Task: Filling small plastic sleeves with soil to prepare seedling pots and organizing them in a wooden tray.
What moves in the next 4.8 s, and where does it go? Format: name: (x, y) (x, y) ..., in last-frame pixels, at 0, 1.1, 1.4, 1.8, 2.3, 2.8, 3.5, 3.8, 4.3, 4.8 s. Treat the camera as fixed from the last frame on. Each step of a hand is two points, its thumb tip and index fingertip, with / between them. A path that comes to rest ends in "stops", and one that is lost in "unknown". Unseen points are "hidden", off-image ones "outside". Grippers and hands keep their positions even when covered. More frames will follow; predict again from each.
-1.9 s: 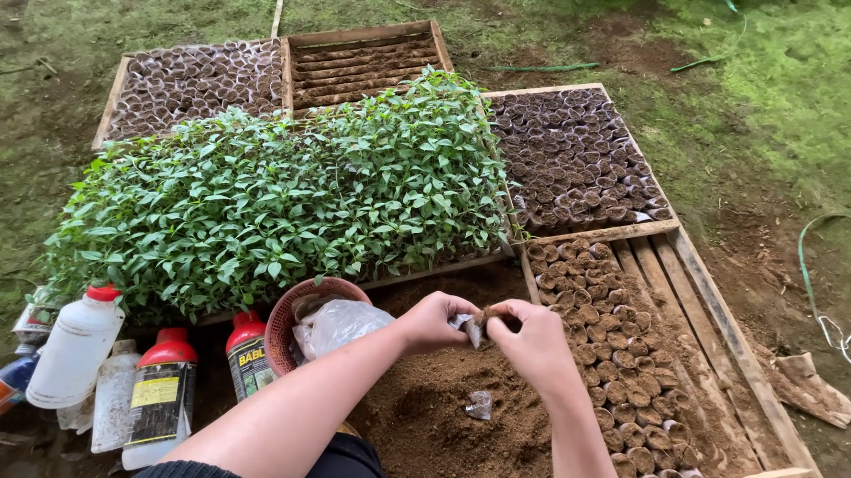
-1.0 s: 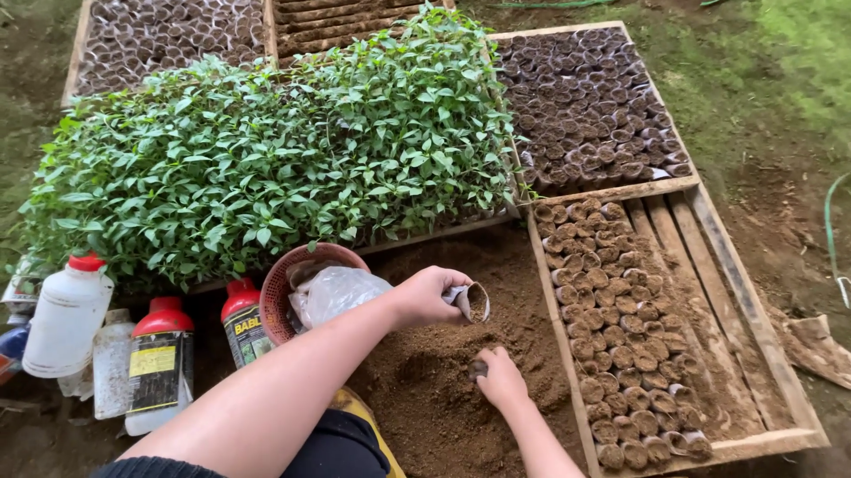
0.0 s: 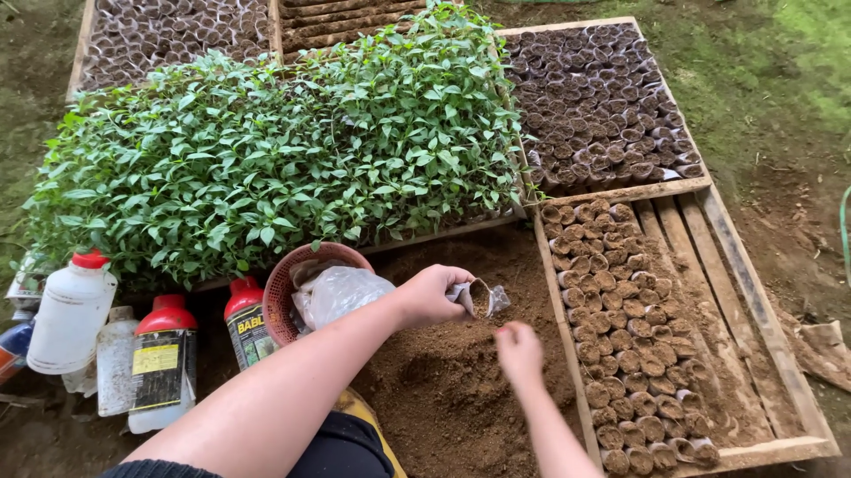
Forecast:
left hand: (471, 320)/(477, 309) (475, 345)/(481, 318) (476, 342)/(479, 322) (473, 342)/(480, 316) (471, 330)/(482, 297) (474, 321)/(483, 302) (469, 324)/(479, 313) (472, 334)/(486, 316) (480, 325)/(482, 312) (476, 321)/(485, 301)
right hand: (497, 331)/(504, 327) (541, 248)/(543, 283) (526, 246)/(529, 282) (512, 258)/(510, 282) (484, 311)/(492, 300) (493, 306)/(503, 297) (496, 289)/(508, 294) (522, 256)/(520, 275) (480, 273)/(499, 285) (504, 275)/(510, 287)

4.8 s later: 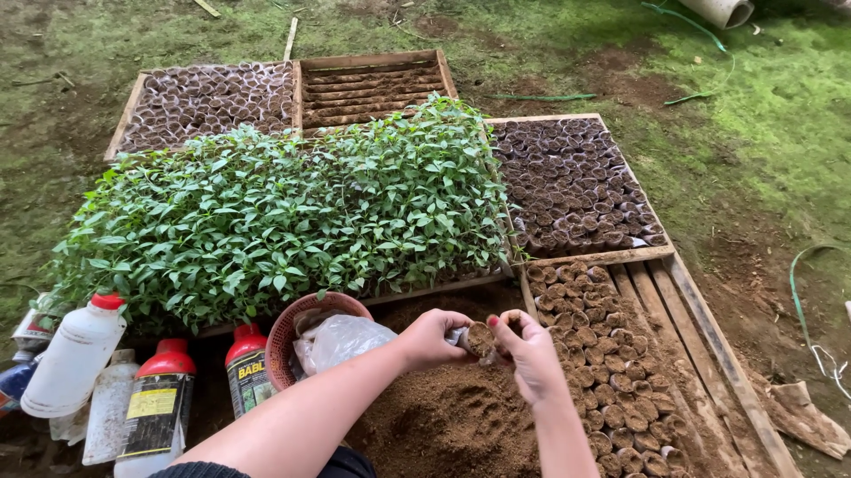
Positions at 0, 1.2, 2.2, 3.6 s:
small plastic seedling sleeve: (480, 340) (480, 338) (486, 339) (518, 337)
left hand: (472, 360)/(479, 342) (480, 360)/(481, 344) (485, 369)/(490, 346) (517, 363)/(531, 339)
right hand: (496, 317)/(502, 328) (471, 338)/(486, 317) (526, 299)/(516, 314) (525, 337)/(524, 329)

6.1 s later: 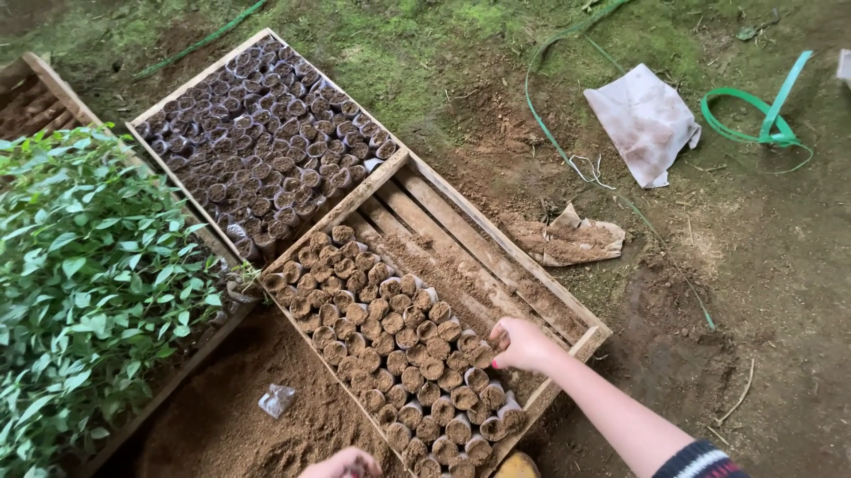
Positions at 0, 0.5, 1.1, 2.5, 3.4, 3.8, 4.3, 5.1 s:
left hand: (364, 474)/(369, 470) (263, 444)/(266, 446) outside outside outside outside outside outside
right hand: (499, 364)/(494, 341) (296, 460)/(304, 448) outside outside outside (189, 464)/outside (109, 417)/(107, 453) (100, 424)/(89, 472)

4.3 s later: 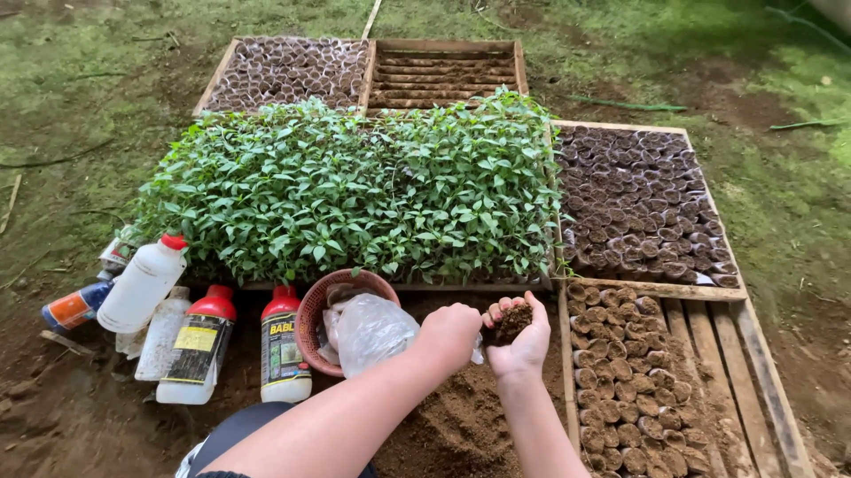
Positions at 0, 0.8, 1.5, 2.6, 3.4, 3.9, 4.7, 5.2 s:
small plastic seedling sleeve: (476, 349) (475, 331) (485, 331) (489, 350) (488, 350) (487, 339) stops
left hand: (465, 339)/(464, 338) (471, 339)/(485, 330) (488, 334)/(492, 323) (490, 375)/(495, 361) (491, 377)/(494, 360) (492, 361)/(494, 343) (489, 364)/(495, 339) (493, 363)/(491, 330)
right hand: (532, 289)/(522, 308) (538, 291)/(521, 311) (490, 326)/(484, 332) (540, 289)/(543, 315) (530, 294)/(519, 326) (500, 335)/(502, 325) (501, 344)/(503, 336) (491, 350)/(495, 349)

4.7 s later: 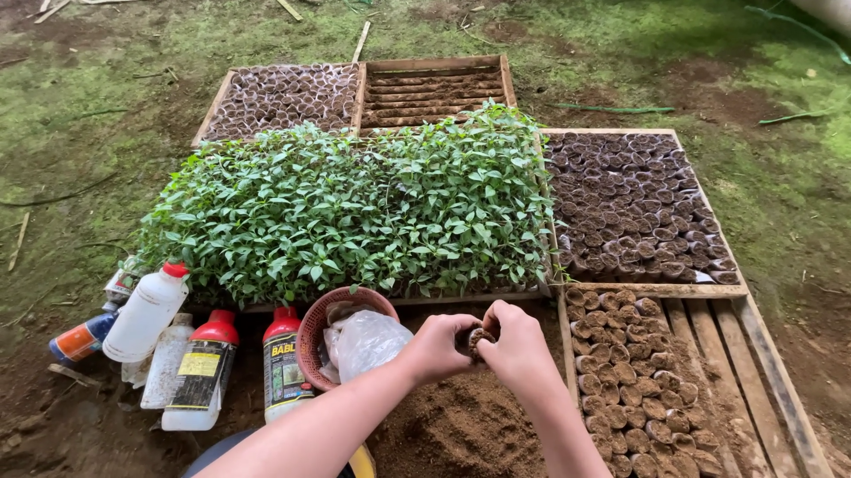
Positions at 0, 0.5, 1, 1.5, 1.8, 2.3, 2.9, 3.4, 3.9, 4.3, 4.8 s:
small plastic seedling sleeve: (479, 341) (475, 339) (473, 351) (476, 365) (476, 365) (476, 359) (475, 355) (481, 356) (477, 354) (496, 349) (557, 344)
left hand: (480, 366)/(484, 342) (485, 366)/(482, 334) (478, 381)/(481, 357) (464, 390)/(474, 368) (467, 392)/(471, 369) (471, 386)/(481, 363) (475, 380)/(486, 355) (477, 382)/(488, 354) (476, 379)/(484, 353) (494, 383)/(502, 361) (565, 456)/(575, 441)
right hand: (489, 346)/(491, 339) (485, 355)/(489, 354) (469, 426)/(469, 421) (521, 297)/(526, 331) (503, 303)/(513, 340) (494, 321)/(498, 341) (468, 358)/(486, 339) (488, 335)/(488, 333) (469, 360)/(480, 330) (491, 358)/(496, 337) (581, 372)/(580, 358)

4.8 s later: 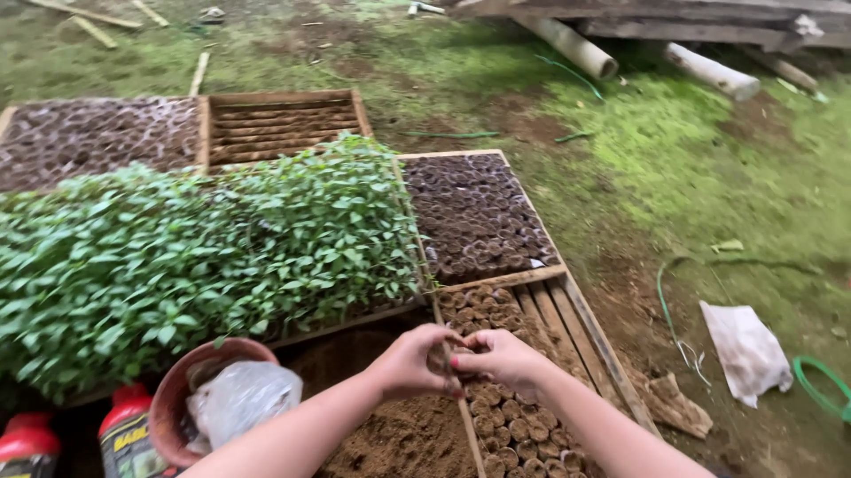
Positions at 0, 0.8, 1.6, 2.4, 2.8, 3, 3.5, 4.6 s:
small plastic seedling sleeve: (447, 357) (613, 396) (595, 463) (593, 464) (591, 458) (591, 458) hidden hidden
small plastic seedling sleeve: hidden hidden hidden hidden hidden hidden (452, 418) (371, 380)
left hand: (468, 460)/(473, 442) (480, 448)/(467, 455) (467, 464)/(460, 472) (440, 453)/(461, 457) (435, 458)/(458, 469) (440, 461)/(459, 471) (447, 436)/(473, 401) (369, 394)/(369, 371)
right hand: (469, 378)/(468, 365) (611, 390)/(610, 393) (597, 455)/(601, 463) (590, 460)/(594, 462) (587, 452)/(589, 449) (590, 450)/(585, 446) (592, 426)/(583, 423) (378, 385)/(372, 382)

